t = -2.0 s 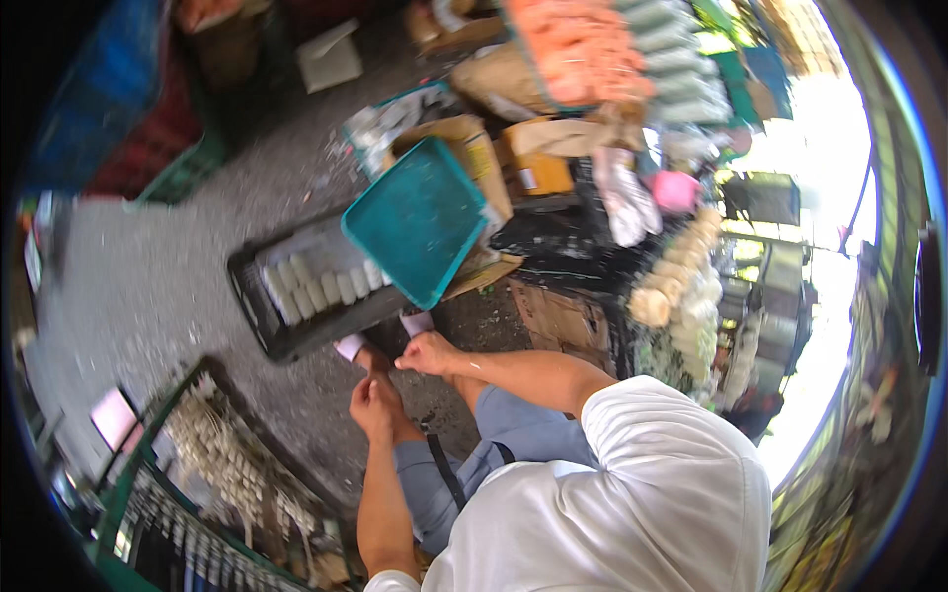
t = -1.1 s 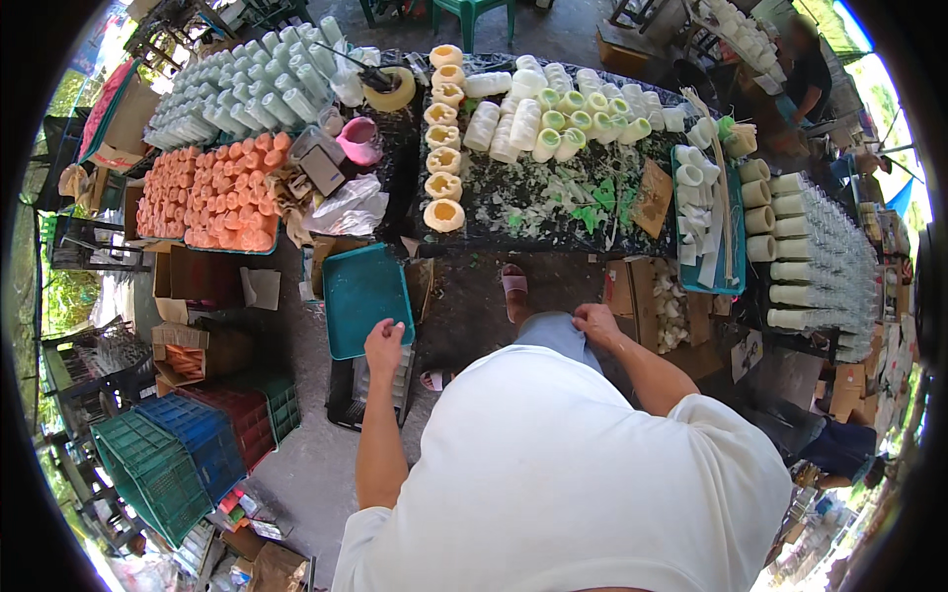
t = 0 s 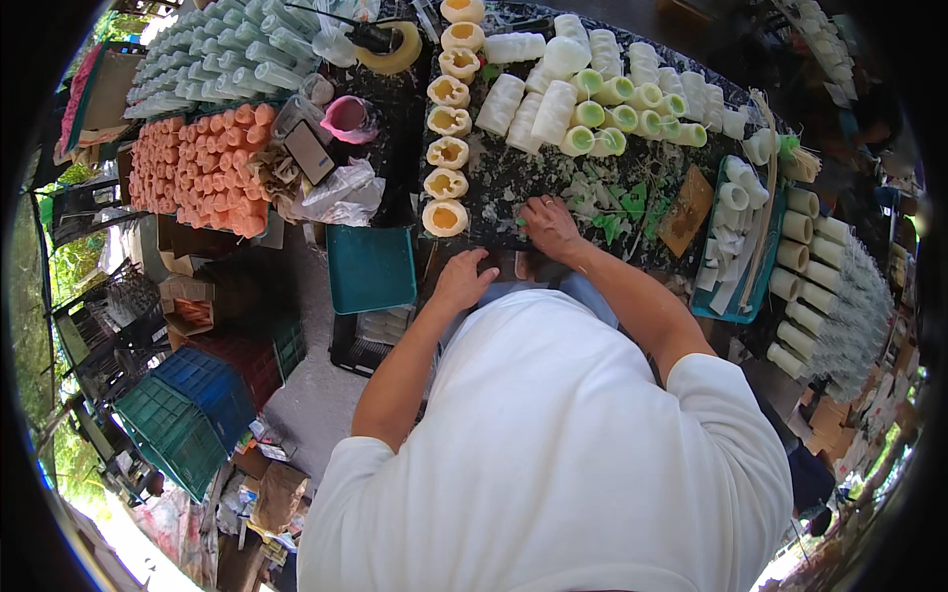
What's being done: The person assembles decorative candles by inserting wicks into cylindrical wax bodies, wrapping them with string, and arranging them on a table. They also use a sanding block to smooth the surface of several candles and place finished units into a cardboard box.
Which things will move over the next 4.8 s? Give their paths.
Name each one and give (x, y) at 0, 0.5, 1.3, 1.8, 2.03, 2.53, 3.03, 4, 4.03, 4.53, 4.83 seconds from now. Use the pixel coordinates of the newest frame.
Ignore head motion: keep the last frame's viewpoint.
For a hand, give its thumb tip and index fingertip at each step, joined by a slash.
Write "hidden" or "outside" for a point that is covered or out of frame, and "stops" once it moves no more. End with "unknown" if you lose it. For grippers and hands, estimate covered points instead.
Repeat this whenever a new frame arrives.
white ribbed wax cylinder: (554, 112) (554, 112) (554, 112) (554, 112) (554, 112) (554, 112) (554, 112) (529, 125) (537, 134) (704, 166) (705, 103)
left hand: (495, 274)/(484, 256) (520, 254)/(505, 234) (561, 234)/(556, 206) (572, 215)/(569, 182) (575, 219)/(568, 190) (576, 169)/(554, 145) (569, 174)/(551, 148) (517, 141)/(515, 130) (520, 154)/(518, 142) (549, 231)/(533, 201) (527, 240)/(506, 217)
right hand: (525, 228)/(526, 217) (518, 228)/(522, 208) (618, 220)/(616, 208) (638, 206)/(639, 194) (617, 220)/(616, 207) (589, 167)/(607, 144) (596, 157)/(607, 148) (583, 213)/(583, 207) (580, 209)/(578, 199) (689, 156)/(706, 153) (695, 98)/(716, 99)

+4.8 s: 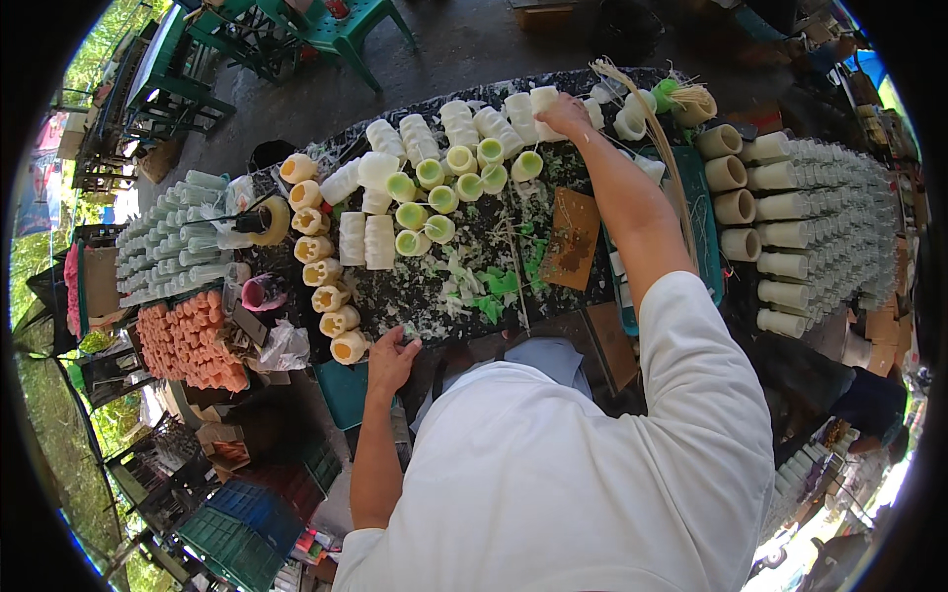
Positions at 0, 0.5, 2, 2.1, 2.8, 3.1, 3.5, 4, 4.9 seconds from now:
flat yellow-brown scraper board: (570, 238) (567, 237) (571, 273) (555, 259) (537, 224) (573, 215) (585, 229) (517, 290) (545, 263)
long thin pale stick: (518, 274) (518, 274) (457, 325) (445, 335) (435, 339) (426, 338) (407, 346) (375, 381) (412, 438)
left hand: (417, 343)/(400, 329) (436, 356)/(419, 343) (452, 313)/(457, 303) (440, 319)/(448, 307) (431, 330)/(439, 312) (421, 340)/(430, 323) (404, 353)/(410, 339) (386, 389)/(383, 377) (418, 438)/(412, 428)
right hand: (533, 115)/(560, 99) (560, 239)/(586, 230) (579, 284)/(591, 273) (566, 271)/(577, 259) (540, 260)/(547, 235) (568, 244)/(578, 222) (575, 263)/(584, 236) (514, 293)/(517, 283) (541, 260)/(552, 240)

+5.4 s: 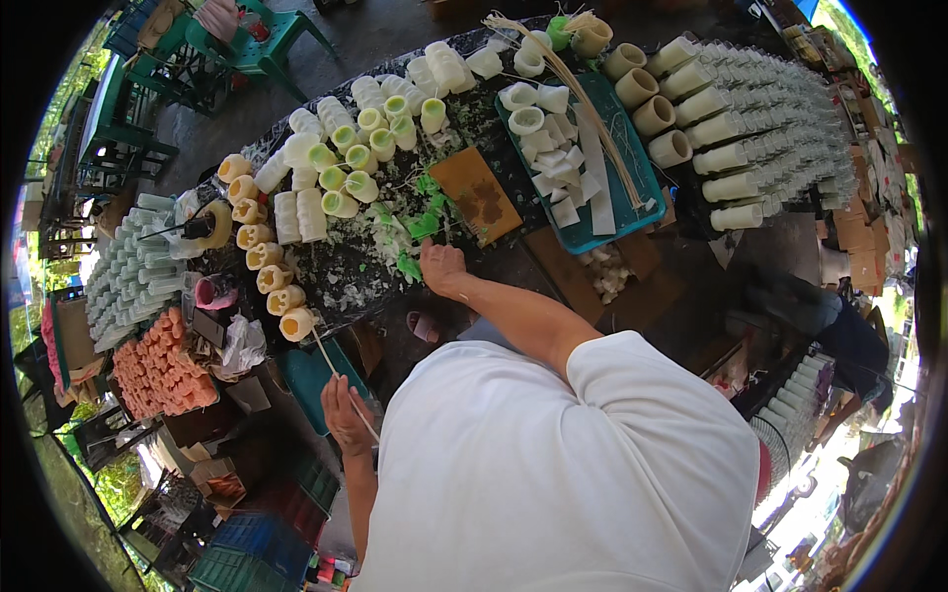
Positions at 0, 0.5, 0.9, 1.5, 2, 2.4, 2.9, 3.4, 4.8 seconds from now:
flat yellow-brown scraper board: (474, 195) (474, 195) (474, 195) (474, 195) (474, 195) (475, 195) (525, 195) (536, 237) (538, 251)
long thin pale stick: (342, 385) (353, 363) (403, 313) (595, 207) (598, 127) hidden hidden hidden hidden
thin wick string: (447, 237) (482, 257) (637, 199) hidden hidden hidden hidden hidden hidden
pile of green and white wax scraps: (410, 229) (410, 229) (410, 229) (410, 229) (410, 229) (410, 229) (423, 206) (433, 197) (426, 214)
left hand: (350, 389)/(342, 377) (362, 366)/(357, 354) (411, 309)/(409, 291) (595, 214)/(604, 184) (461, 285)/(444, 264) (425, 290)/(403, 275) (439, 236)/(438, 226) (423, 182)/(416, 180) (534, 192)/(523, 179)
right hand: (431, 261)/(433, 248) (526, 274)/(523, 272) (644, 216)/(645, 213) (600, 213)/(587, 207) (608, 181)/(615, 164) (483, 201)/(495, 176) (540, 195)/(540, 191) (548, 241)/(547, 236) (542, 247)/(539, 244)

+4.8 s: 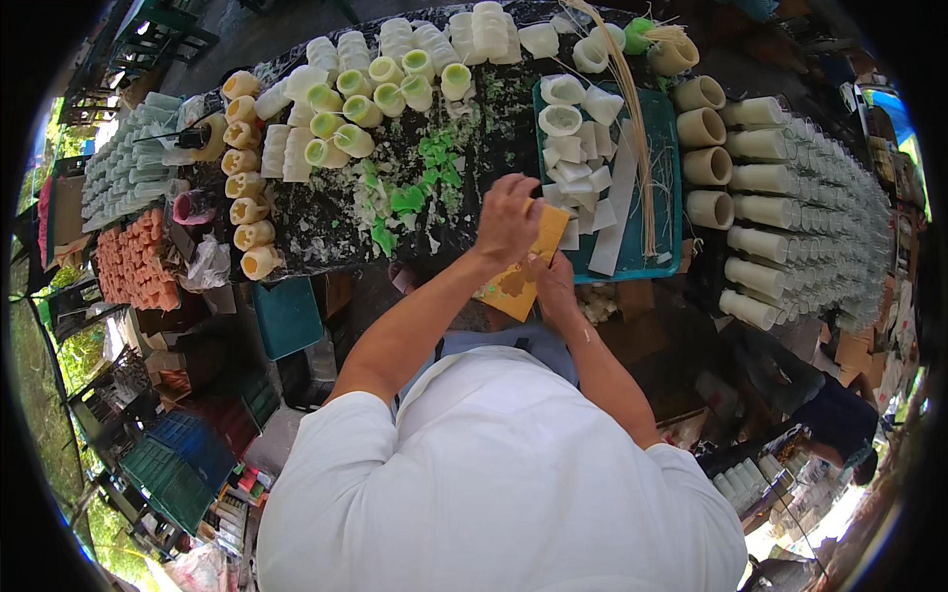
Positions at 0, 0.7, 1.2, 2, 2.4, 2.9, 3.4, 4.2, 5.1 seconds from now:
flat yellow-brown scraper board: (523, 263) (413, 210) (389, 210) (391, 228) (446, 223) (435, 252) (384, 249) (447, 230) (468, 199)
white ribbed wax cylinder: (275, 151) (275, 151) (275, 151) (275, 151) (275, 151) (275, 151) (274, 155) (416, 7) (442, 27)
white ribbed wax cylinder: (299, 154) (299, 154) (299, 154) (299, 154) (299, 154) (299, 154) (300, 154) (384, 8) (403, 22)
pile of green and white wax scraps: (409, 192) (390, 201) (421, 159) (418, 157) (408, 157) (418, 165) stops
left hand: (536, 203)/(530, 185) (401, 256)/(407, 264) (378, 253)/(391, 264) (353, 229)/(312, 219) (441, 201)/(407, 176) (379, 198)/(345, 186) (299, 179)/(287, 160) (393, 5)/outside (408, 20)/(399, 13)
right hand: (530, 258)/(529, 253) (454, 218)/(452, 205) (408, 197)/(414, 187) (415, 218)/(425, 216) (470, 213)/(478, 213) (458, 247)/(465, 247) (404, 246)/(415, 243) (457, 232)/(465, 232) (480, 209)/(484, 209)

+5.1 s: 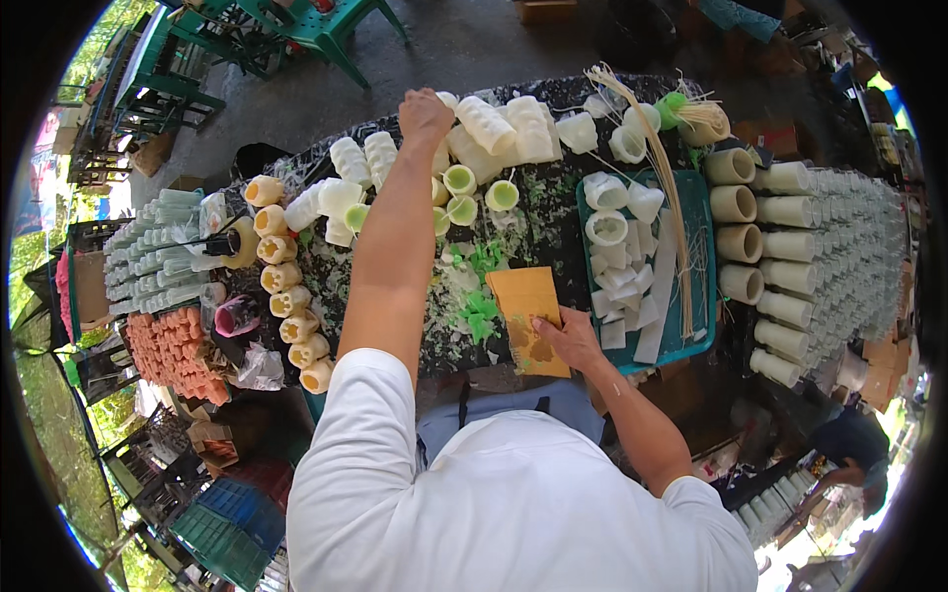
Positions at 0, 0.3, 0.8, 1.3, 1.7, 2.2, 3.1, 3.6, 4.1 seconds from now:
flat yellow-brown scraper board: (529, 321) (501, 338) (452, 354) (464, 324) (367, 361) (345, 375) (252, 308) (332, 360) (402, 355)
white ribbed wax cylinder: (440, 110) (449, 123) (450, 134) stops
white candle with green center: (375, 271) (375, 271) (375, 271) (375, 271) (377, 269) (288, 338) (326, 398) (325, 397) (343, 351)
left hand: (445, 107)/(432, 96) (456, 131)/(442, 119) (382, 166)/(376, 165) (394, 299)/(376, 275) (405, 273)/(386, 243) (317, 341)/(296, 316) (350, 404)/(329, 381) (357, 399)/(334, 373) (364, 358)/(361, 332)
right hand: (537, 321)/(540, 317) (515, 335)/(518, 331) (481, 341)/(483, 333) (504, 297)/(511, 292) (419, 330)/(426, 327) (396, 347)/(404, 340) (346, 274)/(344, 262) (401, 327)/(402, 318) (458, 323)/(459, 315)

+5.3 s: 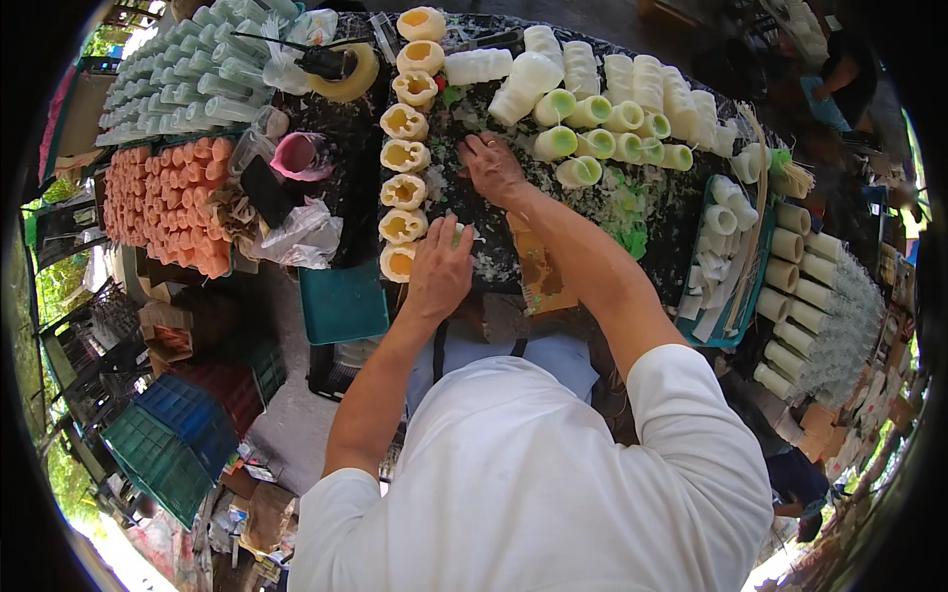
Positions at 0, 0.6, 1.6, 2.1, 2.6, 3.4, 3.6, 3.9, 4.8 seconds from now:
left hand: (466, 257)/(467, 228) (467, 257)/(473, 232) (468, 261)/(475, 238) (474, 261)/(478, 236) (470, 261)/(475, 234) (471, 268)/(479, 241) (471, 267)/(479, 241) (471, 267)/(479, 243) (463, 284)/(469, 257)
right hand: (461, 171)/(462, 147) (474, 173)/(465, 153) (459, 99)/(463, 97) (494, 170)/(496, 167) (490, 136)/(496, 129) (467, 138)/(488, 131) (474, 147)/(487, 138) (478, 171)/(473, 144) (467, 165)/(467, 152)

